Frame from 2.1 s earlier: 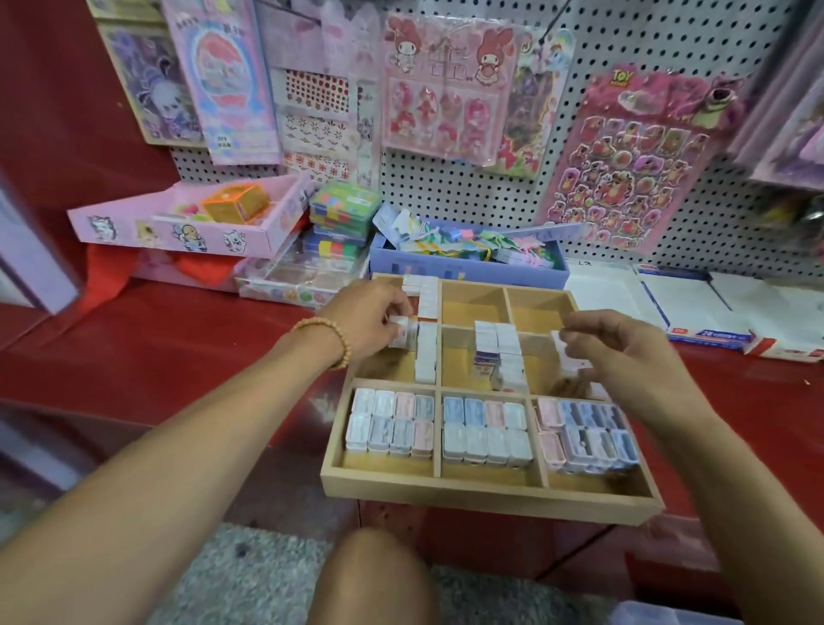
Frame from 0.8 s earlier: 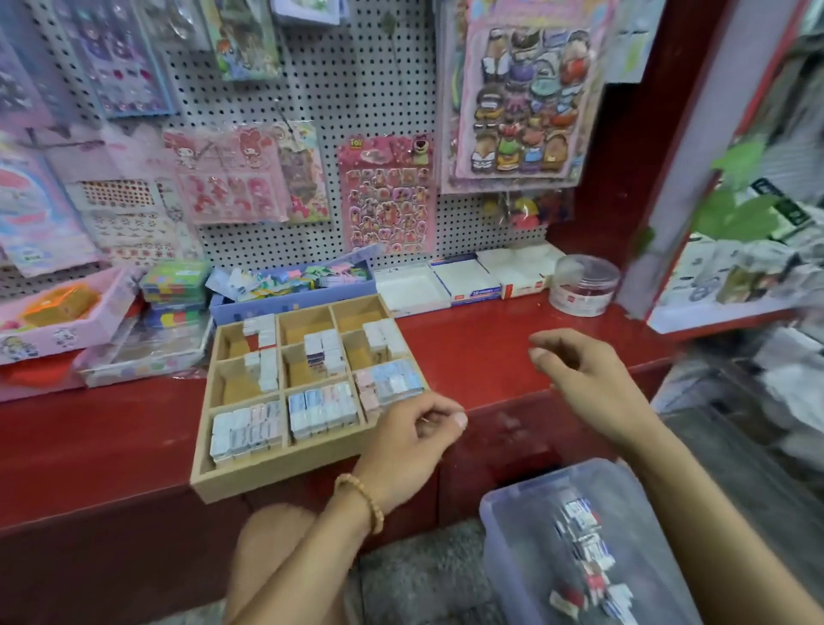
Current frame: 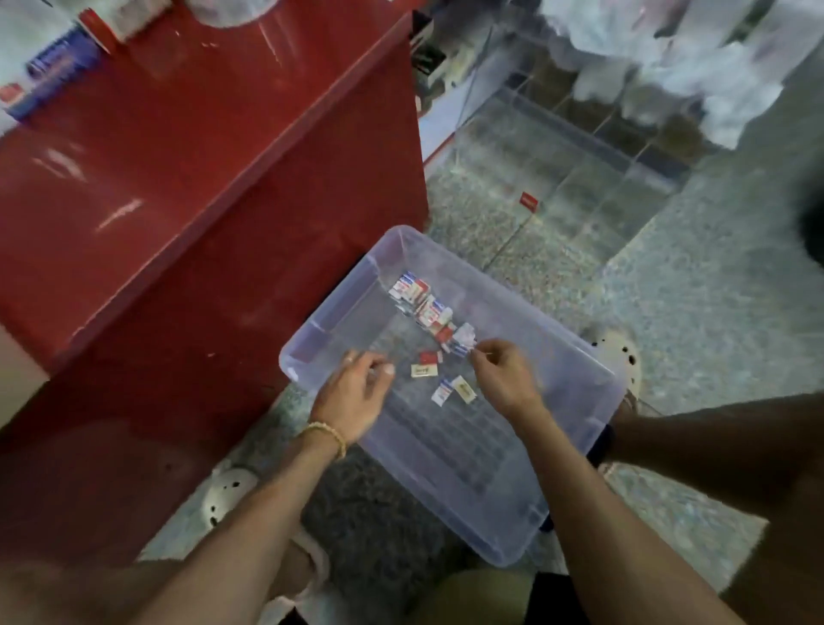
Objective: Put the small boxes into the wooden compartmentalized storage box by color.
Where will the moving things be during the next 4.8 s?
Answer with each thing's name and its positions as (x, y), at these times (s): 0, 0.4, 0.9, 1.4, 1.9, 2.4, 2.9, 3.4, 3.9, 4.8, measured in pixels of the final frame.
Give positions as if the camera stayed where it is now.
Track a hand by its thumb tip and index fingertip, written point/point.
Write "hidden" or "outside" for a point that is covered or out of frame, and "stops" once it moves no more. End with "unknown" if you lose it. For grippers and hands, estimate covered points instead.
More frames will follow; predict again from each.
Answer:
handful of small boxes: (444, 325) (444, 325) (440, 321) (433, 324) (420, 319) (423, 328) (428, 357) (396, 312) (160, 350) outside
small red and white box: hidden hidden hidden hidden hidden hidden (420, 370) (386, 325) (148, 375) outside
small tan and white box: hidden hidden hidden hidden hidden hidden hidden (378, 291) (117, 300) outside
small tan and white box: hidden hidden hidden hidden hidden hidden hidden (419, 337) (224, 387) outside
left hand: (392, 366)/(388, 366) (387, 361)/(378, 360) (384, 361)/(374, 357) (384, 361)/(373, 358) (383, 361)/(371, 361) (382, 361)/(371, 361) (381, 358)/(371, 358) (343, 303)/(341, 291) (152, 366)/(119, 285) outside
right hand: (472, 351)/(466, 358) (447, 335)/(469, 343) (441, 318)/(447, 345) (436, 306)/(442, 325) (405, 314)/(431, 314) (418, 322)/(424, 321) (427, 347)/(428, 350) (396, 287)/(386, 289) (134, 299)/(156, 298) outside

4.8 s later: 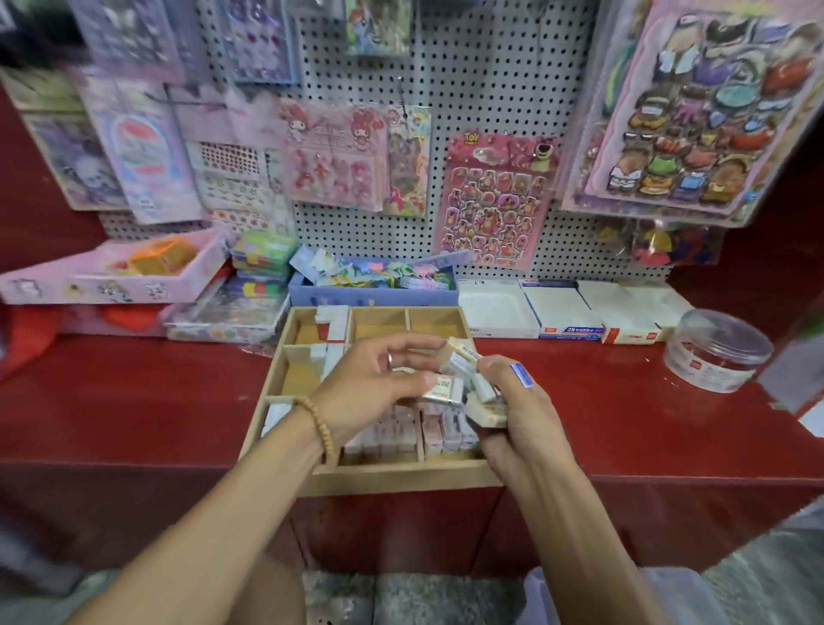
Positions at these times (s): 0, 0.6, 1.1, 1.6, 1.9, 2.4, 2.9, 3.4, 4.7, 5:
handful of small boxes: (479, 383) (403, 324) (413, 328) (434, 335) (477, 335) (531, 377) (534, 382) (471, 358) (427, 339) (491, 344)
small red and white box: (440, 388) (310, 320) (321, 327) (323, 325) (325, 324) (328, 323) (328, 323) hidden hidden hidden
small tan and white box: (460, 354) (386, 307) (398, 312) (418, 315) (456, 311) (441, 364) (455, 376) hidden hidden hidden
small white box: hidden hidden hidden hidden hidden (513, 360) (515, 367) (453, 343) (316, 315) (353, 315)
small blue and white box: hidden hidden hidden hidden hidden hidden hidden hidden (413, 332) (481, 333)
small tan and white box: (485, 412) (412, 342) (422, 346) (443, 354) (483, 353) (538, 394) (541, 399) (476, 373) (431, 352) (497, 355)
left hand: (435, 382)/(446, 349) (304, 314)/(316, 304) (322, 327)/(324, 315) (355, 296)/(353, 305) (449, 317)/(455, 307) (440, 365)/(448, 352) (446, 377)/(457, 373) (445, 353)/(457, 335) (314, 304)/(320, 299) (348, 304)/(354, 297)
right hand: (472, 368)/(479, 364) (397, 311)/(398, 313) (406, 309)/(406, 311) (427, 318)/(428, 319) (466, 312)/(467, 312) (524, 351)/(528, 357) (527, 356)/(532, 363) (463, 331)/(457, 333) (419, 311)/(419, 317) (488, 316)/(488, 322)

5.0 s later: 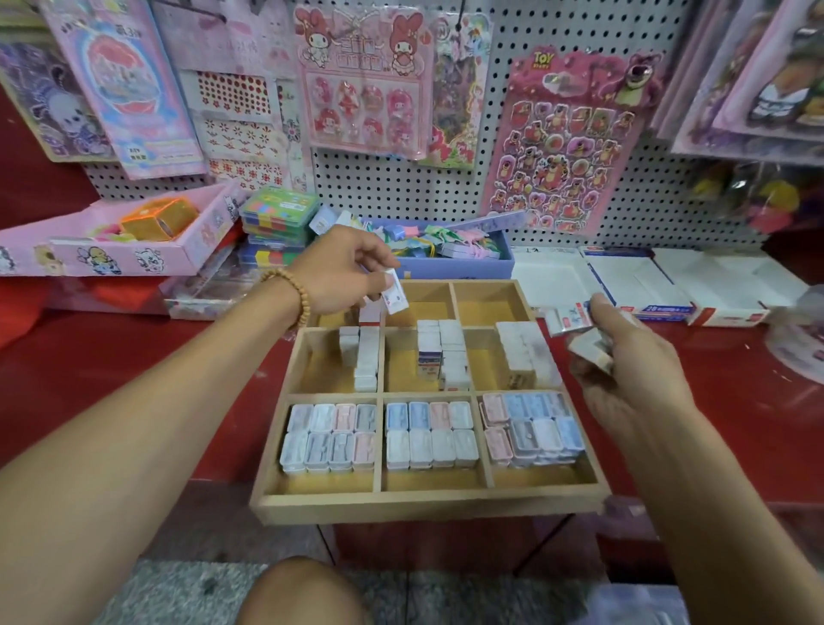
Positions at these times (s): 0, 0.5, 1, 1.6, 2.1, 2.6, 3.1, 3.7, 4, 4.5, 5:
handful of small boxes: (582, 334) (609, 363) (576, 361) (535, 360) (518, 363) (542, 378) (562, 381) (534, 360) (555, 353) (636, 375) (624, 377)
small white box: (394, 292) (419, 309) (355, 309) (346, 345) (347, 345) hidden hidden hidden hidden (353, 343) (353, 343)
small blue and white box: (568, 318) (588, 345) (556, 340) (512, 341) (489, 344) (440, 339) (433, 356) hidden hidden hidden hidden
small tan and white box: (591, 349) (619, 381) (585, 385) (546, 385) (528, 390) (535, 390) (556, 391) (516, 374) (478, 355) (517, 364) (527, 366)
small white box: hidden hidden hidden hidden hidden hidden hidden hidden (532, 358) (618, 379) (599, 377)
small white box: hidden hidden hidden hidden hidden hidden hidden (558, 352) (579, 349) (661, 369) (652, 375)
left hand: (387, 279)/(394, 270) (412, 295)/(423, 286) (350, 298)/(358, 288) (347, 355)/(351, 333) (348, 338)/(354, 315) (427, 350)/(430, 318) (428, 364)/(438, 348) (502, 345)/(494, 349) (464, 348)/(469, 336) (525, 378)/(522, 360) (525, 354)/(531, 353)
right hand: (580, 297)/(576, 304) (601, 338)/(604, 344) (572, 338)/(561, 335) (531, 336)/(520, 334) (507, 340)/(497, 336) (533, 333)/(520, 343) (553, 386)/(547, 344) (512, 368)/(514, 336) (540, 345)/(536, 340) (618, 375)/(611, 358) (601, 376)/(598, 363)

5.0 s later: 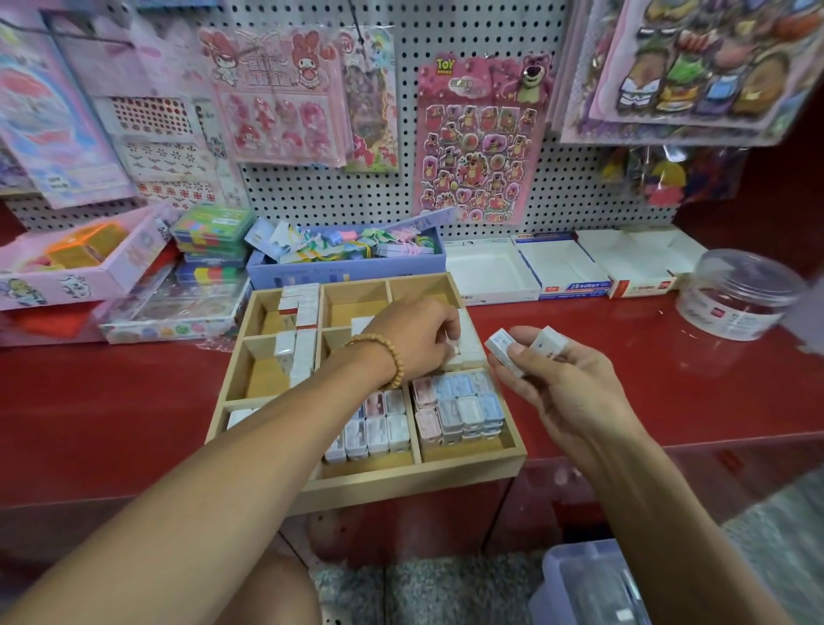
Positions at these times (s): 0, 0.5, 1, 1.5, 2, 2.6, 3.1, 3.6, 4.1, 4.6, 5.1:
handful of small boxes: (527, 348) (460, 320) hidden hidden hidden hidden hidden hidden hidden hidden hidden
small white box: (506, 350) (404, 337) (280, 351) hidden hidden hidden hidden hidden hidden hidden hidden
small white box: (548, 343) (465, 318) (373, 324) (321, 320) (279, 342) (282, 359) (279, 346) hidden hidden hidden hidden
handful of small boxes: hidden hidden hidden hidden hidden hidden hidden hidden (677, 611) (677, 611) outside
left hand: (448, 339)/(455, 337) (390, 340)/(394, 318) (277, 370)/(279, 355) (281, 311)/(293, 319) (282, 333)/(278, 317) (279, 369)/(292, 359) (287, 348)/(286, 336) (562, 542)/(574, 531) outside outside outside
right hand: (507, 349)/(506, 338) (430, 314)/(415, 327) (357, 327)/(363, 337) (327, 331)/(333, 329) (358, 337)/(352, 329) (469, 320)/(467, 303) (501, 324)/(493, 310) (678, 442)/(666, 418) outside outside (665, 610)/outside

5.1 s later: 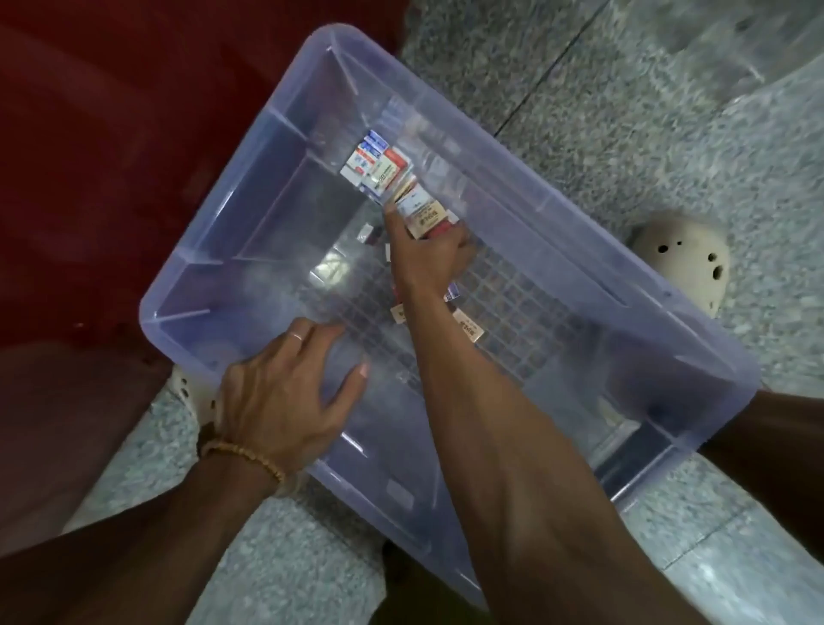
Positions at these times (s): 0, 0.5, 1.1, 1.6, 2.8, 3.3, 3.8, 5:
handful of small boxes: (412, 204) (407, 199) (402, 207) (408, 287) hidden hidden hidden hidden
small tan and white box: (426, 219) (426, 204) (434, 204) (438, 244) hidden hidden hidden hidden
right hand: (385, 199)/(444, 219) (387, 215)/(403, 210) (378, 206)/(389, 208) (392, 304)/(390, 279) unknown

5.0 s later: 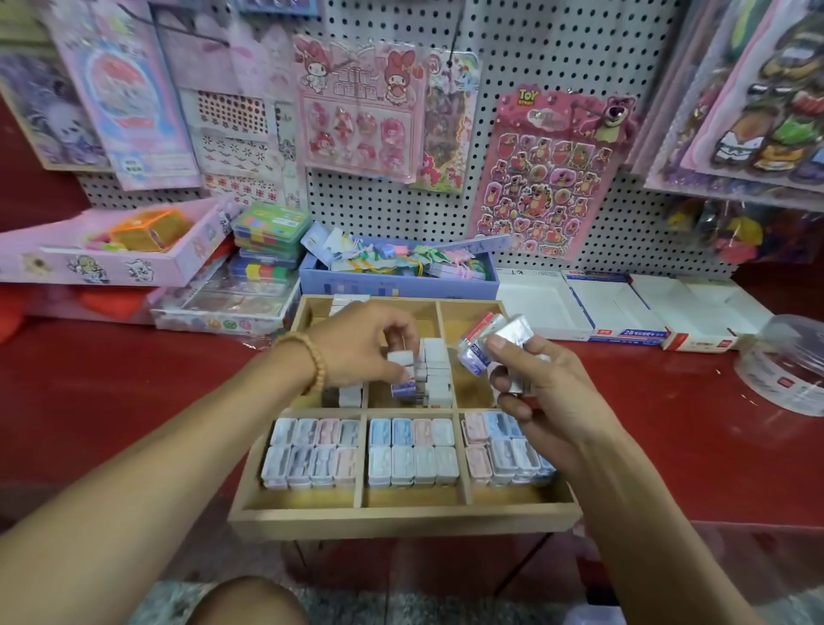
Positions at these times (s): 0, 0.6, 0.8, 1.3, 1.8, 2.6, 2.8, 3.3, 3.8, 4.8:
handful of small boxes: (497, 345) (502, 368) (501, 368) (438, 328) (443, 319) (436, 341) (478, 346) (516, 376) (474, 372) (421, 378)
small blue and white box: (403, 374) (414, 388) (414, 389) hidden hidden hidden hidden hidden hidden hidden
small red and white box: (483, 329) (486, 353) (483, 354) (416, 314) (328, 311) (332, 321) (332, 324) (335, 330) stops
small blue and white box: (476, 356) (484, 380) (482, 382) (421, 349) (426, 325) (412, 349) (411, 372) (416, 393) (412, 390) hidden
small white box: (514, 334) (524, 357) (522, 358) (451, 317) (454, 305) (445, 325) (473, 338) (513, 369) (467, 365) (331, 368)
left hand: (410, 380)/(416, 357) (422, 378)/(421, 372) (418, 379)/(416, 378) (422, 340)/(417, 308) (327, 319)/(328, 307) (408, 344)/(415, 302) (407, 368)/(419, 340) (414, 380)/(421, 372) (434, 333)/(440, 333) (340, 386)/(332, 371)
right hand: (483, 348)/(482, 345) (492, 374)/(483, 365) (492, 375)/(481, 364) (424, 340)/(427, 325) (430, 319)/(433, 315) (422, 341)/(422, 331) (458, 347)/(461, 358) (496, 379)/(500, 399) (456, 383)/(469, 384) (410, 368)/(409, 356)

